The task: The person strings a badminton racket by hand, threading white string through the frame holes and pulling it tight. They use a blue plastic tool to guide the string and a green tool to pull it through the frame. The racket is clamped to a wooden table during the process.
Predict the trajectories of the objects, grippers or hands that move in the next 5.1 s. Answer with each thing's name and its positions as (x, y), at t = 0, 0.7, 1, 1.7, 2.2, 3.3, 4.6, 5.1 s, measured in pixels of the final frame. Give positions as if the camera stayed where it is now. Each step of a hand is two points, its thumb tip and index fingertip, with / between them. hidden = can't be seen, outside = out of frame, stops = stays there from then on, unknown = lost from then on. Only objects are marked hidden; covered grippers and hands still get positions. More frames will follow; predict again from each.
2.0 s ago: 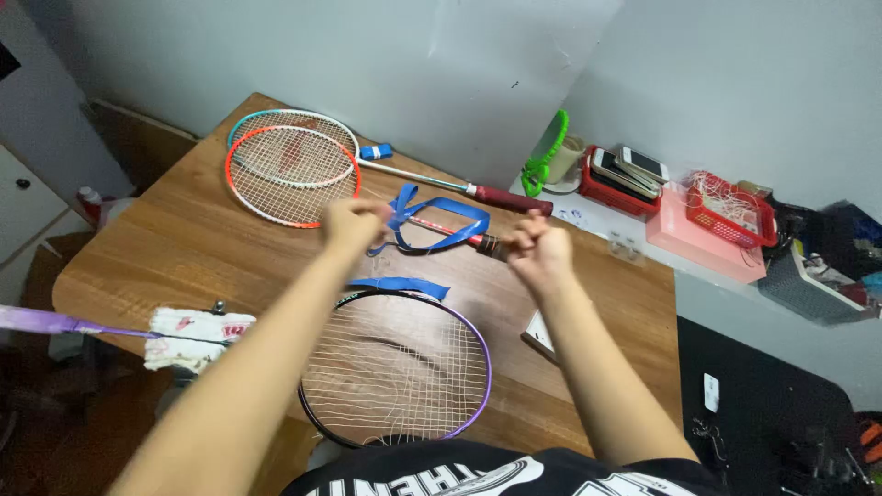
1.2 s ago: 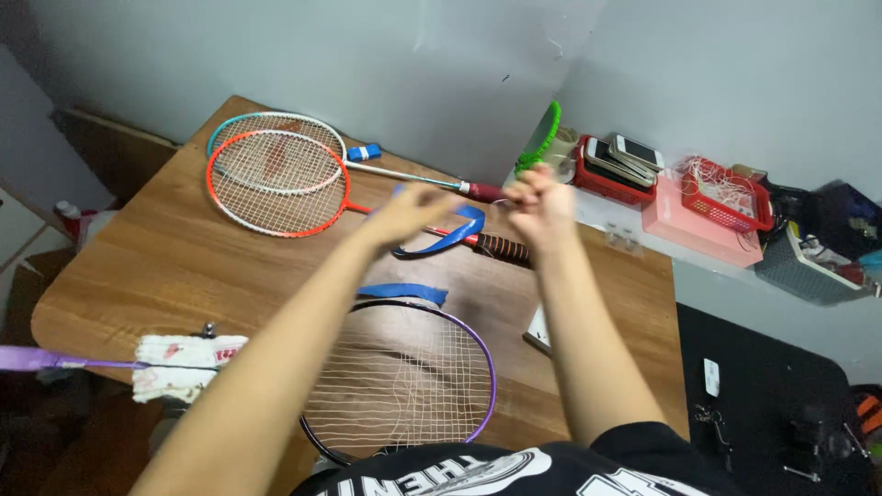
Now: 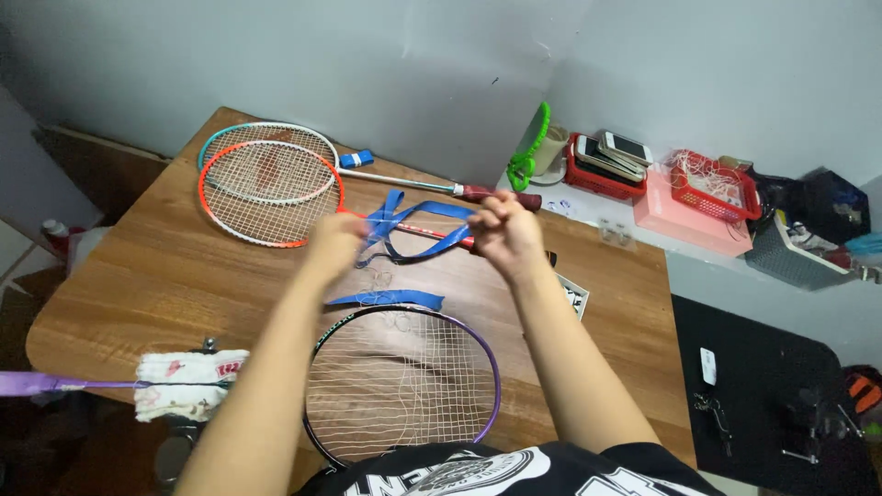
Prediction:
white racket string: (420, 227) (430, 259) (412, 265) (400, 260) (407, 260) (417, 280) (378, 291) (382, 295)
left hand: (356, 239)/(367, 232) (450, 216)/(448, 238) (441, 246)/(447, 239) (406, 252)/(401, 234) (406, 263)/(400, 253) (416, 310)/(406, 317) (376, 300)/(379, 294) (371, 322)/(382, 302)
right hand: (496, 204)/(503, 197) (423, 243)/(422, 260) (404, 265)/(397, 289) (399, 266)/(387, 241) (428, 226)/(403, 228) (474, 205)/(457, 209) (382, 293)/(388, 296) (401, 293)/(407, 296)

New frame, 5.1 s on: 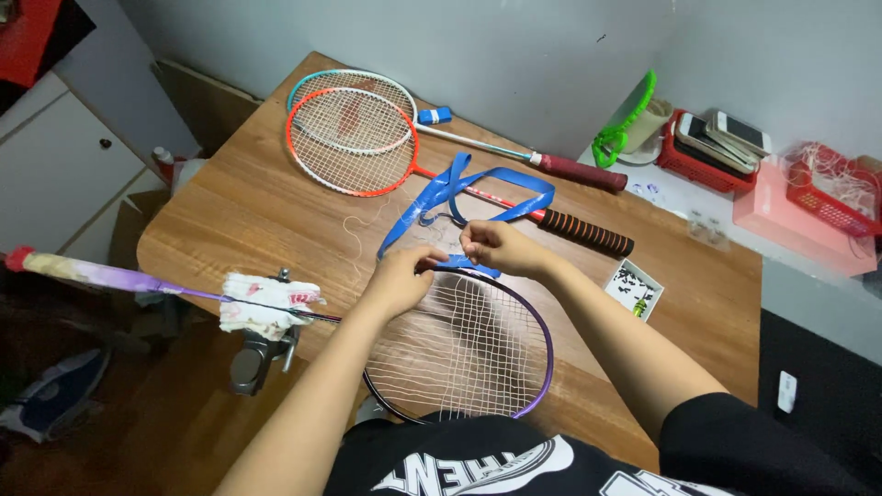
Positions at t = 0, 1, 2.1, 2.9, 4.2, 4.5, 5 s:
white racket string: (444, 248) (443, 264) (447, 305) (433, 331) (444, 377) (447, 385) (448, 389)
left hand: (431, 272)/(443, 255) (444, 273)/(437, 268) (441, 325)/(432, 328) (415, 374)/(407, 380) (431, 431)/(426, 415) (435, 440)/(432, 411) (443, 447)/(444, 417)
right hand: (463, 249)/(469, 253) (457, 267)/(457, 269) (482, 281)/(478, 272) (461, 304)/(456, 301) (462, 436)/(459, 434) (467, 423)/(467, 420) (466, 422)/(462, 419)

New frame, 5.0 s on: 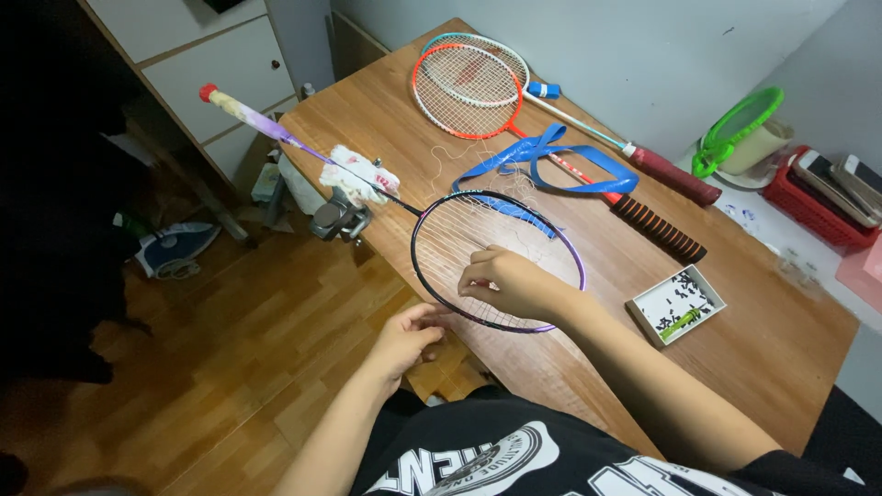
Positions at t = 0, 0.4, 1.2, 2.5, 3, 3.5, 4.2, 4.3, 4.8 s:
white racket string: (463, 276) (464, 278) (466, 279) (469, 284) (470, 285) (473, 291) (445, 327) (435, 328) (378, 389)
left hand: (441, 333)/(451, 312) (441, 332)/(450, 313) (437, 328)/(446, 326) (441, 297)/(450, 304) (429, 309)/(440, 312) (433, 315)/(447, 310) (429, 328)/(436, 336) (413, 325)/(421, 332) (369, 376)/(366, 387)
right hand: (468, 294)/(466, 292) (467, 295)/(466, 295) (470, 300)/(467, 301) (468, 295)/(464, 291) (468, 294)/(469, 290) (469, 303)/(468, 298) (470, 336)/(460, 329) (462, 341)/(460, 338) (401, 420)/(391, 418)

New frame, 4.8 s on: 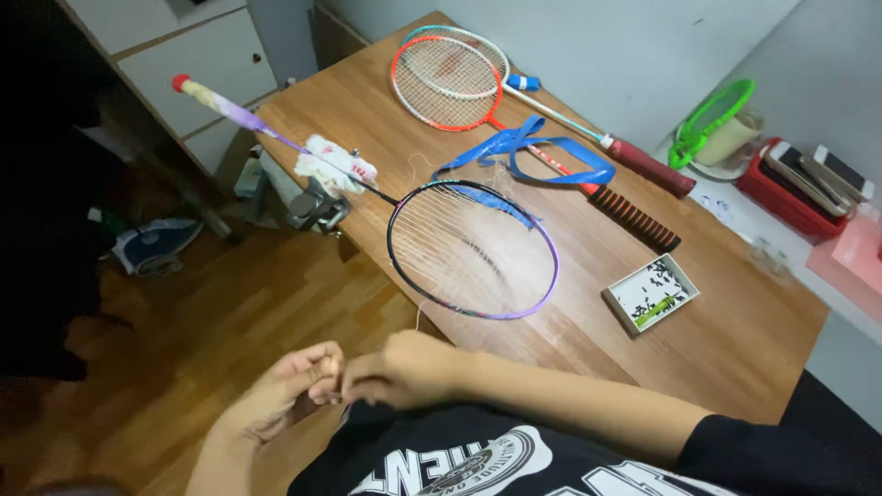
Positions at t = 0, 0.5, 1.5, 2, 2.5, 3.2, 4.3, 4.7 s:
white racket string: (345, 375) (317, 384) (254, 366) (277, 337) (369, 364) (260, 379) (299, 463) (310, 334)
left hand: (337, 363)/(334, 373) (283, 352)/(289, 337) (177, 377)/(147, 361) (228, 326)/(234, 317) (357, 321)/(380, 340) (170, 332)/(159, 348) (327, 331)/(335, 307) (255, 307)/(273, 326)
right hand: (365, 404)/(356, 403) (341, 390)/(347, 408) (347, 406)/(339, 411) (356, 381)/(331, 336) (308, 492)/outside (350, 416)/(326, 421) (270, 494)/(274, 491) (383, 326)/(389, 325)

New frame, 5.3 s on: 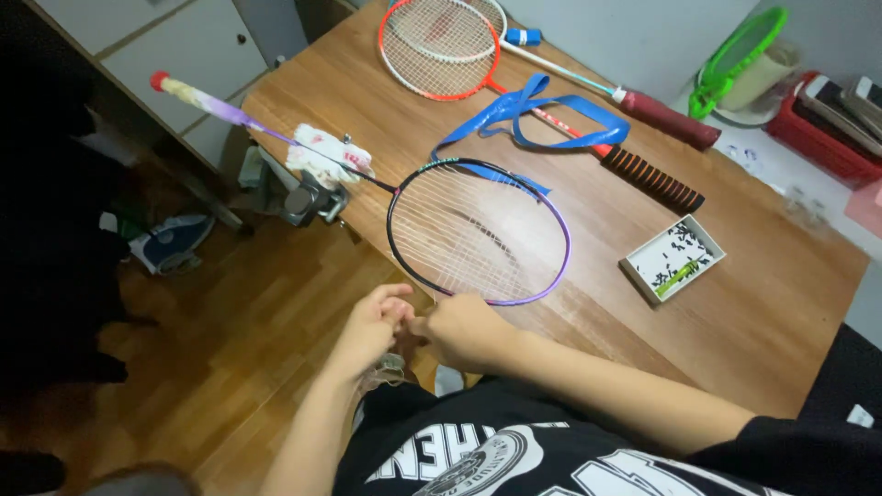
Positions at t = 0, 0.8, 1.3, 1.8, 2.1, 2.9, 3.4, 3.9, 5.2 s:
white racket string: (390, 355) (405, 349) (397, 360) (406, 348) (404, 359) (412, 354) (421, 363) stops
left hand: (404, 307)/(414, 293) (406, 292)/(421, 295) (407, 298)/(418, 299) (422, 308)/(429, 309) (421, 306)/(430, 306) (419, 309)/(429, 313) (421, 308)/(432, 309) stops
right hand: (434, 342)/(422, 332) (431, 345)/(434, 338) (441, 346)/(429, 342) (436, 344)/(434, 340) (436, 346)/(431, 343) (437, 347)/(436, 339) (437, 354)/(438, 342) stops

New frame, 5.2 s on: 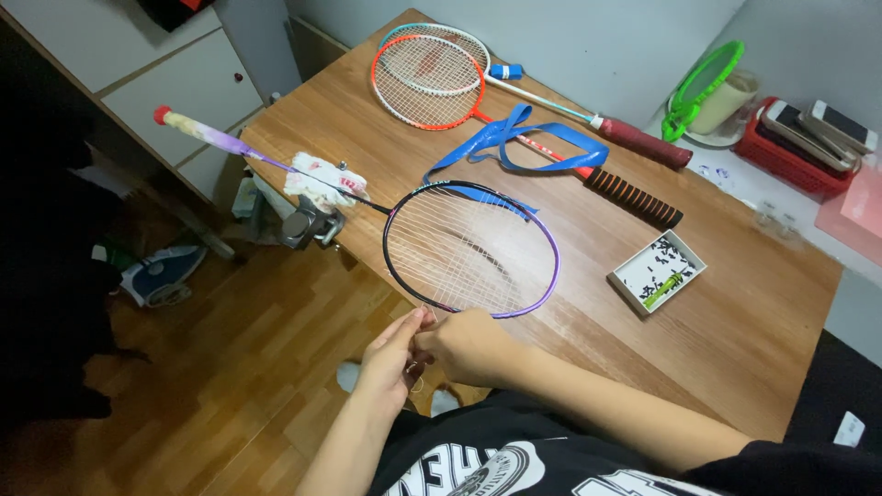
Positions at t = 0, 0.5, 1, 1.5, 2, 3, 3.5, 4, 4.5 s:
white racket string: (416, 372) (419, 356) (408, 347) (411, 353) (418, 328) (427, 314) stops
left hand: (418, 313)/(429, 315) (419, 307)/(425, 306) (429, 299)/(432, 297) (426, 219)/(421, 220) (471, 191)/(468, 193) (477, 185)/(472, 189) (477, 187)/(471, 190) (479, 183)/(472, 187) (482, 184)/(456, 174)
right hand: (438, 357)/(434, 353) (444, 355)/(432, 354) (443, 360)/(432, 352) (444, 356)/(420, 350) (441, 353)/(442, 350) (429, 353)/(440, 346) (430, 352)/(435, 347) (431, 356)/(441, 350) (499, 171)/(505, 174)

